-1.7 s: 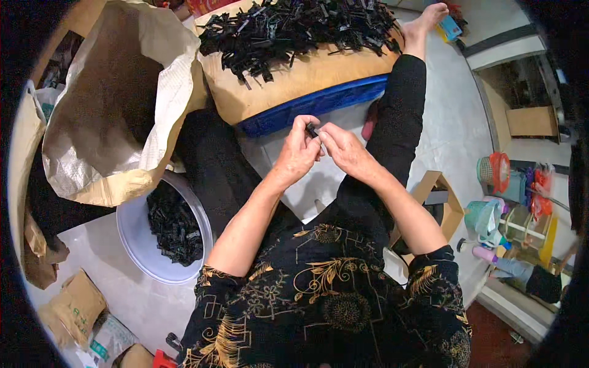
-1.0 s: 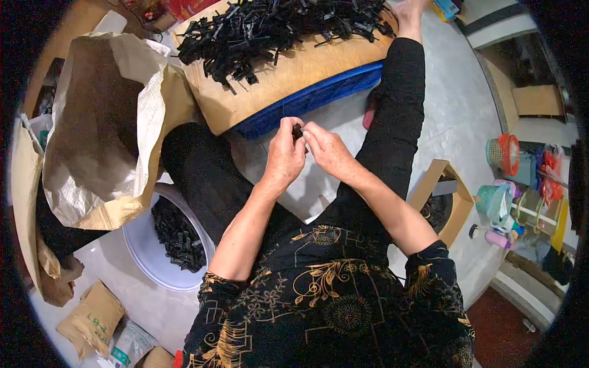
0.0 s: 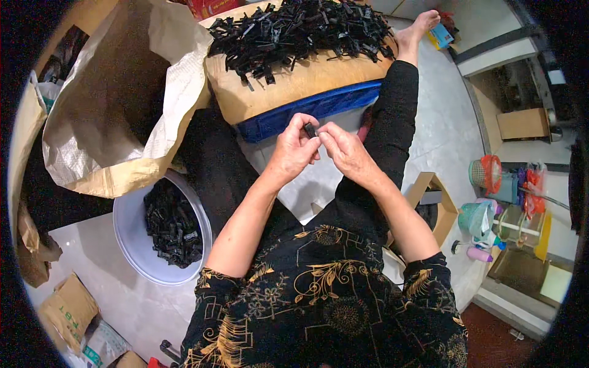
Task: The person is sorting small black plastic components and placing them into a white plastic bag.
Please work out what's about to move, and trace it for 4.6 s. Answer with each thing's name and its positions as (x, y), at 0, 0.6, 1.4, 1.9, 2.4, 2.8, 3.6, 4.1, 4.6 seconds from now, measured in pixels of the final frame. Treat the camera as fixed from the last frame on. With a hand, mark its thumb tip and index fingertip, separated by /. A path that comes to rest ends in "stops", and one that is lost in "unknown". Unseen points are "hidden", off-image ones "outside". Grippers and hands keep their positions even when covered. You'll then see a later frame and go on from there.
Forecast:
small black plastic clip: (309, 130) (307, 129) (319, 134) (325, 136) (317, 125) (315, 127) (306, 142) (304, 152) (301, 149)
small black plastic clip: hidden hidden hidden hidden hidden hidden (343, 56) (331, 55) (304, 65)
left hand: (321, 138)/(317, 126) (311, 136)/(307, 124) (317, 131)/(326, 118) (327, 142)/(330, 126) (317, 133)/(319, 116) (315, 134)/(316, 119) (305, 126)/(307, 125) (307, 130)/(308, 126) (306, 77)/(293, 70)
right hand: (323, 135)/(322, 134) (313, 133)/(312, 133) (328, 128)/(323, 128) (329, 132)/(323, 131) (329, 125)/(318, 130) (321, 128)/(311, 127) (349, 61)/(350, 54) (335, 64)/(335, 59) (312, 75)/(309, 75)

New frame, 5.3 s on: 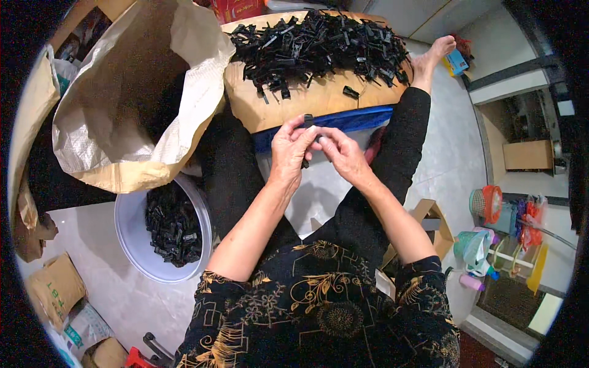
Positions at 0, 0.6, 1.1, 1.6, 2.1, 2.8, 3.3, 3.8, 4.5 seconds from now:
small black plastic clip: (305, 163) hidden hidden (297, 174) (303, 184) hidden hidden hidden hidden
small black plastic clip: (309, 122) (313, 140) (309, 140) (305, 142) (322, 155) (315, 154) (301, 149) (160, 219) hidden
small black plastic clip: (351, 92) (351, 92) (351, 92) (351, 92) (351, 92) (351, 92) (351, 92) (349, 88) (319, 167)
thin metal trimming blade: hidden (318, 153) (326, 147) (333, 141) (333, 140) hidden hidden hidden (324, 159)
left hand: (316, 129)/(306, 118) (320, 150)/(316, 133) (311, 147)/(313, 130) (307, 141)/(303, 129) (322, 157)/(322, 141) (323, 163)/(319, 151) (306, 153)/(301, 143) (167, 223)/(156, 210) (327, 183)/(316, 152)
right hand: (323, 139)/(318, 135) (321, 145)/(313, 136) (314, 141)/(308, 134) (327, 148)/(324, 148) (328, 148)/(328, 151) (325, 156)/(324, 166) (313, 146)/(312, 150) (344, 93)/(351, 84) (319, 166)/(320, 172)

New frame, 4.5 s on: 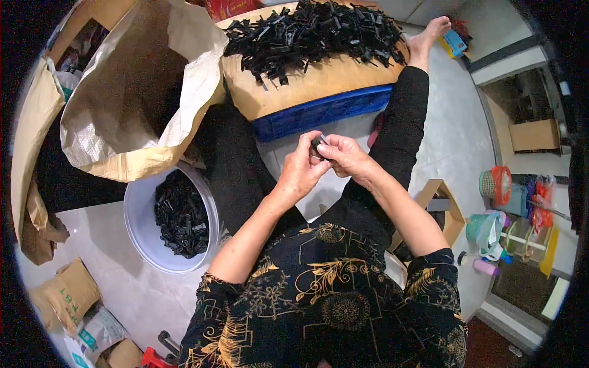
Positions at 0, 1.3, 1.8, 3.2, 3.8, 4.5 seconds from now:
left hand: (329, 164)/(317, 133) (321, 155)/(315, 144) (318, 158)/(313, 149) (324, 162)/(326, 145) (316, 149)/(316, 134) (312, 151)/(308, 134)
right hand: (319, 146)/(321, 153) (322, 149)/(322, 151) (316, 154)/(318, 159) (320, 146)/(317, 148) (319, 144)/(311, 142) (324, 145)/(319, 143)

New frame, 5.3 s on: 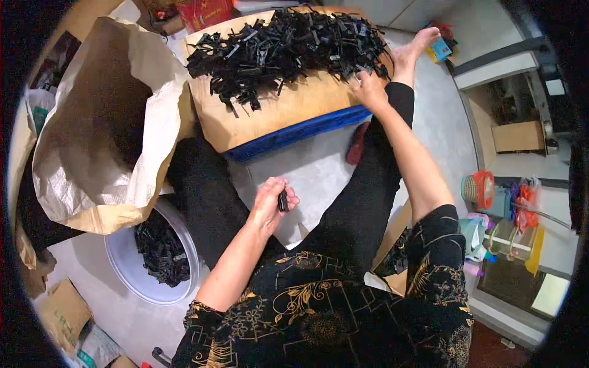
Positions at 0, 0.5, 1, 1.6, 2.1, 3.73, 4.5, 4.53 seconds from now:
small black plastic clip: (283, 201) (286, 205) (277, 207) (276, 213) hidden hidden hidden hidden
small black plastic clip: (357, 71) (343, 85) (285, 168) (287, 174) (290, 174) (293, 183) (297, 187) (297, 187)
left hand: (283, 179)/(287, 182) (294, 178)/(295, 172) (283, 173)/(285, 157) (292, 184)/(287, 166) (294, 184)/(292, 168) (299, 192)/(296, 175) (304, 197)/(303, 180) (304, 197)/(302, 179)
right hand: (353, 80)/(357, 76) (351, 100)/(352, 94) (298, 187)/(288, 175) (299, 183)/(295, 172) (294, 181)/(290, 172) (297, 180)/(300, 187) (300, 186)/(303, 188) (299, 185)/(301, 188)

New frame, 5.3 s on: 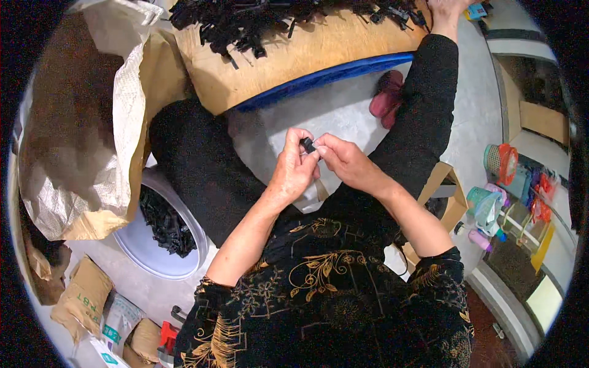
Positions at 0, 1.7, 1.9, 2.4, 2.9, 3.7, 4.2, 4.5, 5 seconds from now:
small black plastic clip: hidden (361, 31) (340, 77) (323, 174) (310, 136) (298, 132) (300, 137) (313, 149) (305, 142)
thin metal trimming blade: hidden hidden hidden hidden (318, 138) (328, 132) (334, 127) (325, 130) hidden
left hand: (319, 153)/(310, 141) (185, 223)/(172, 208) (256, 177)/(250, 140) (312, 163)/(335, 150) (317, 149)/(315, 123) (300, 138)/(300, 117) (297, 140)/(297, 119) (312, 154)/(315, 130) (314, 150)/(309, 133)
right hand: (320, 150)/(318, 154) (373, 44)/(372, 32) (360, 88)/(352, 72) (345, 166)/(329, 159) (323, 143)/(315, 132) (306, 133)/(303, 120) (325, 137)/(320, 134) (320, 141)/(319, 142) (319, 146)/(316, 155)

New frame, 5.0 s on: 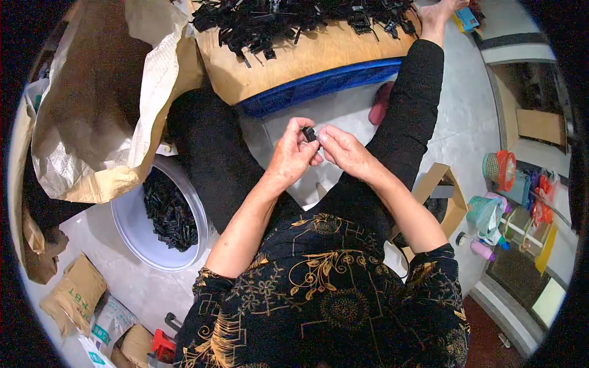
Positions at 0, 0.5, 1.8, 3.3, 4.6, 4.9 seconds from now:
small black plastic clip: hidden hidden (311, 137) (297, 123) (314, 136) (311, 126)
left hand: (318, 142)/(313, 127) (306, 138)/(302, 126) (318, 146)/(312, 114) (309, 131)/(299, 118) (319, 141)/(322, 124) (311, 136)/(311, 120)
right hand: (322, 137)/(319, 146) (310, 136)/(309, 139) (325, 138)/(335, 149) (316, 124)/(312, 124) (319, 131)/(315, 129) (320, 129)/(308, 125)

